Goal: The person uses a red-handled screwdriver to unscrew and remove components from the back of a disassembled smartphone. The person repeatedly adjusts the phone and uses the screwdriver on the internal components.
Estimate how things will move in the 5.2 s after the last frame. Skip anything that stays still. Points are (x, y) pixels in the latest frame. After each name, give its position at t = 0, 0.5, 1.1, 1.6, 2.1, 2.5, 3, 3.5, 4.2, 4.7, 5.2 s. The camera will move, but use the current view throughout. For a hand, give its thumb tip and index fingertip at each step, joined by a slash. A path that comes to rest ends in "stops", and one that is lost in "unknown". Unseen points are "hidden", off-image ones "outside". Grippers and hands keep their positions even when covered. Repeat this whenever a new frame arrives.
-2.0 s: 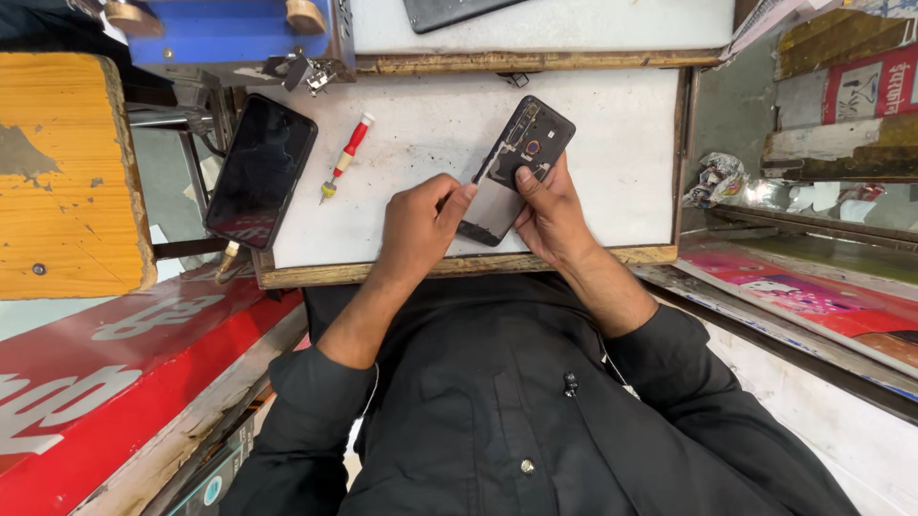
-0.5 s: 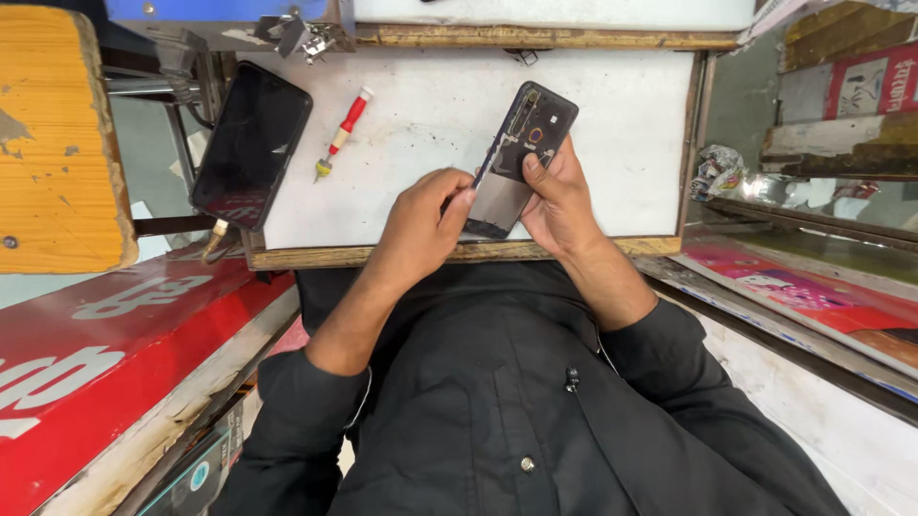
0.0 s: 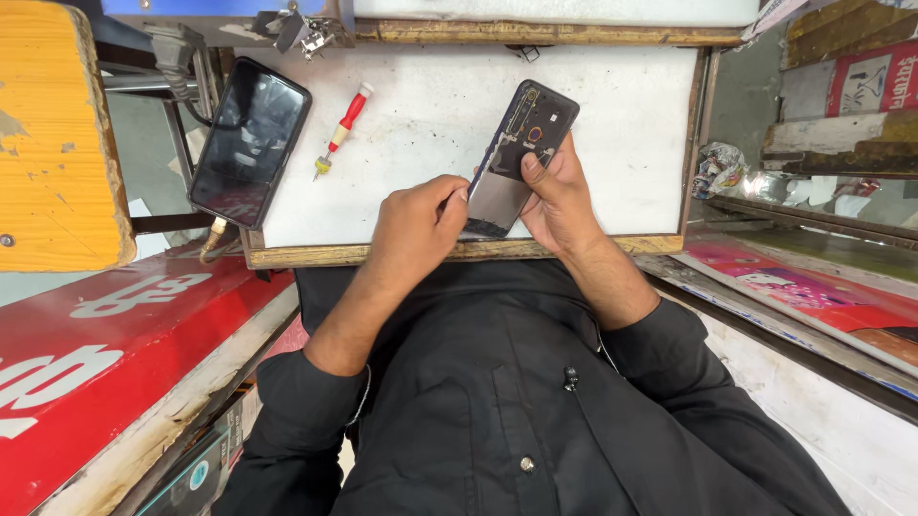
left hand: (462, 192)/(467, 182) (458, 202)/(460, 179) (457, 204)/(461, 178) (458, 203)/(464, 177) (456, 205)/(462, 179) (461, 197)/(463, 178) (463, 195)/(464, 179) (463, 193)/(462, 179) (465, 210)/(462, 195) (475, 192)/(469, 198) (484, 154)/(466, 185)

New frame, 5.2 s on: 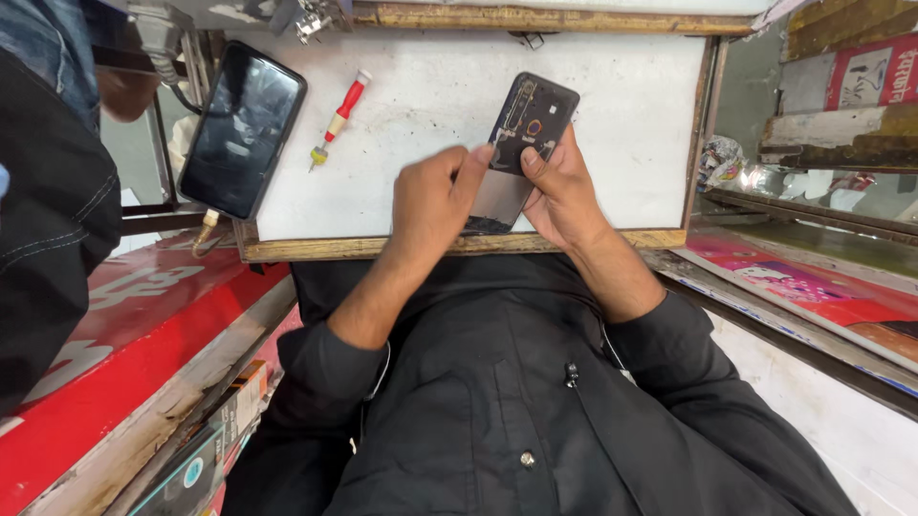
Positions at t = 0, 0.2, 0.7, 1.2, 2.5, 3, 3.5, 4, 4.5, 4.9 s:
black smartphone with back cover removed: (519, 155) (519, 158) (518, 154) (518, 158) (517, 161) (509, 166) (508, 165) (507, 168) (500, 175) (502, 176)
left hand: (483, 150)/(465, 181) (467, 138)/(470, 130) (481, 169)/(487, 140) (476, 196)/(487, 143) (467, 162)/(473, 149) (481, 140)/(467, 167) (481, 166)/(486, 150) (480, 166)/(485, 150) (478, 129)/(466, 161) (473, 180)/(475, 157)
right hand: (526, 153)/(534, 103) (529, 152)/(532, 106) (528, 148)/(529, 108) (528, 152)/(530, 110) (529, 156)/(532, 110) (518, 161)/(517, 112) (515, 161)/(514, 116) (519, 161)/(517, 116) (507, 170)/(507, 121) (510, 168)/(505, 125)

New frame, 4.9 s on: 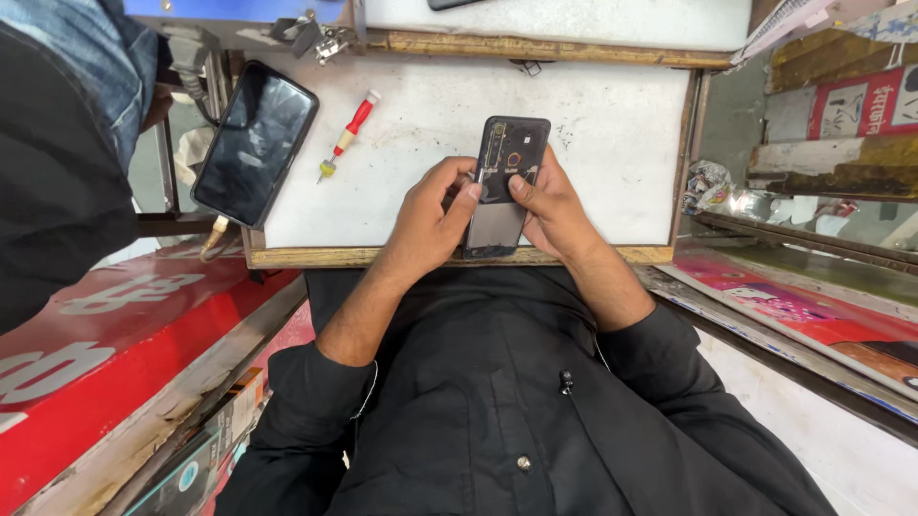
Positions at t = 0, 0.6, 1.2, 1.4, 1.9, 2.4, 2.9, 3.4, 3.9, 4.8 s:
black smartphone with back cover removed: (503, 186) (503, 187) (498, 189) (500, 190) (498, 196) (496, 200) (495, 201) (499, 195) (458, 174) (342, 160)
left hand: (477, 189)/(479, 167) (480, 141)/(469, 163) (475, 130)/(474, 139) (479, 113)/(468, 145) (470, 144)/(475, 130) (466, 147)/(472, 142) (467, 106)/(463, 136) (453, 145)/(456, 139) (435, 165)/(440, 125) (298, 155)/(301, 135)
right hand: (512, 179)/(507, 138) (512, 177)/(506, 133) (503, 183)/(502, 134) (503, 184)/(502, 136) (500, 187)/(498, 142) (496, 190)/(495, 146) (497, 190)/(495, 144) (502, 184)/(499, 139) (561, 177)/(551, 152) (427, 315)/(397, 254)

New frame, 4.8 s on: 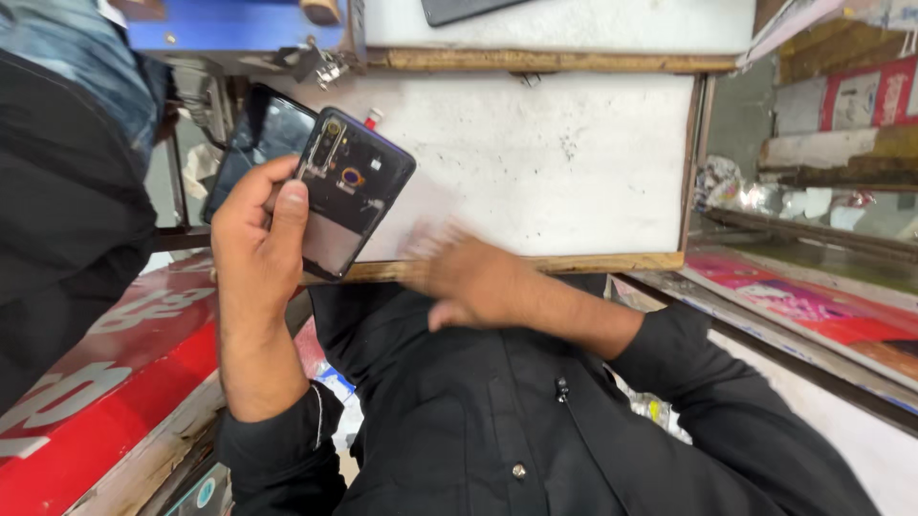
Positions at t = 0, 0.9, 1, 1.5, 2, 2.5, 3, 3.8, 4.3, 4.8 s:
black smartphone with back cover removed: (341, 192) (475, 206) stops
red-handled screwdriver: (354, 151) (356, 150) (353, 156) (408, 158) (319, 168) (352, 194) (476, 227) (491, 227) (472, 182) (473, 186)
left hand: (300, 185)/(303, 165) (386, 157)/(364, 125) (375, 159)/(356, 141) (419, 159)/(379, 108) (349, 161)/(251, 134) (382, 188)/(304, 159) (492, 229)/(455, 189) (521, 226)/(480, 197) (503, 181)/(473, 154) (506, 185)/(479, 157)
right hand: (433, 332)/(401, 272) (619, 188)/(620, 176) (613, 181)/(615, 165) (576, 152)/(578, 147) (582, 194)/(582, 194) (524, 228)/(532, 224) (520, 233)/(524, 229) (517, 230)/(527, 222) (576, 206)/(568, 206) (583, 204)/(571, 207)

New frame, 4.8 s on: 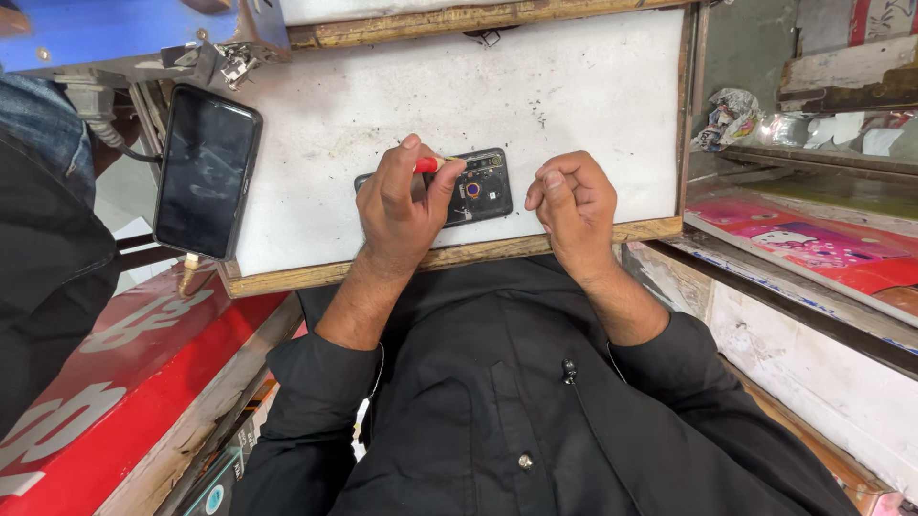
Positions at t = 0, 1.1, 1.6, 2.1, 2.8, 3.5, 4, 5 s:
red-handled screwdriver: (432, 165) hidden hidden hidden (397, 179) (479, 206) (491, 205) (480, 149)
left hand: (462, 163)/(416, 140) (453, 175)/(480, 139) (462, 179)/(488, 146) (450, 167)/(445, 138) (409, 179)/(373, 148) (493, 209)/(461, 173) (506, 206)/(476, 178) (505, 151)/(472, 114)
right hand: (553, 173)/(541, 177) (548, 143)/(549, 126) (545, 129)/(544, 115) (532, 136)/(535, 130) (549, 129)/(556, 127) (509, 202)/(516, 193) (511, 201)/(520, 193) (573, 166)/(560, 162)

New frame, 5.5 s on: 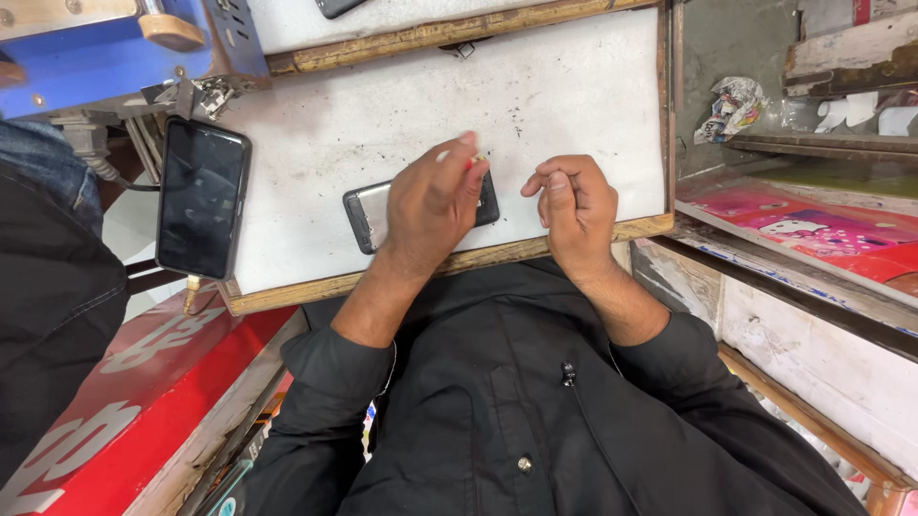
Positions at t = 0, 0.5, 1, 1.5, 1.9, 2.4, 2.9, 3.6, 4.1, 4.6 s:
red-handled screwdriver: (472, 162) hidden hidden hidden hidden (424, 184) (462, 210) (469, 215) (470, 212) (431, 173)
left hand: (492, 160)/(471, 130) (481, 177)/(518, 139) (480, 173)/(518, 129) (478, 172)/(509, 124) (477, 169)/(513, 131) (428, 192)/(379, 143) (472, 213)/(443, 175) (476, 215)/(454, 197) (478, 215)/(451, 186) (445, 174)/(415, 146)
right hand: (555, 173)/(543, 169) (538, 151)/(538, 136) (517, 141)/(520, 129) (512, 147)/(518, 128) (530, 139)/(543, 148) (502, 204)/(505, 199) (499, 204)/(498, 199) (499, 205)/(505, 199) (498, 207)/(515, 189) (540, 178)/(543, 150)

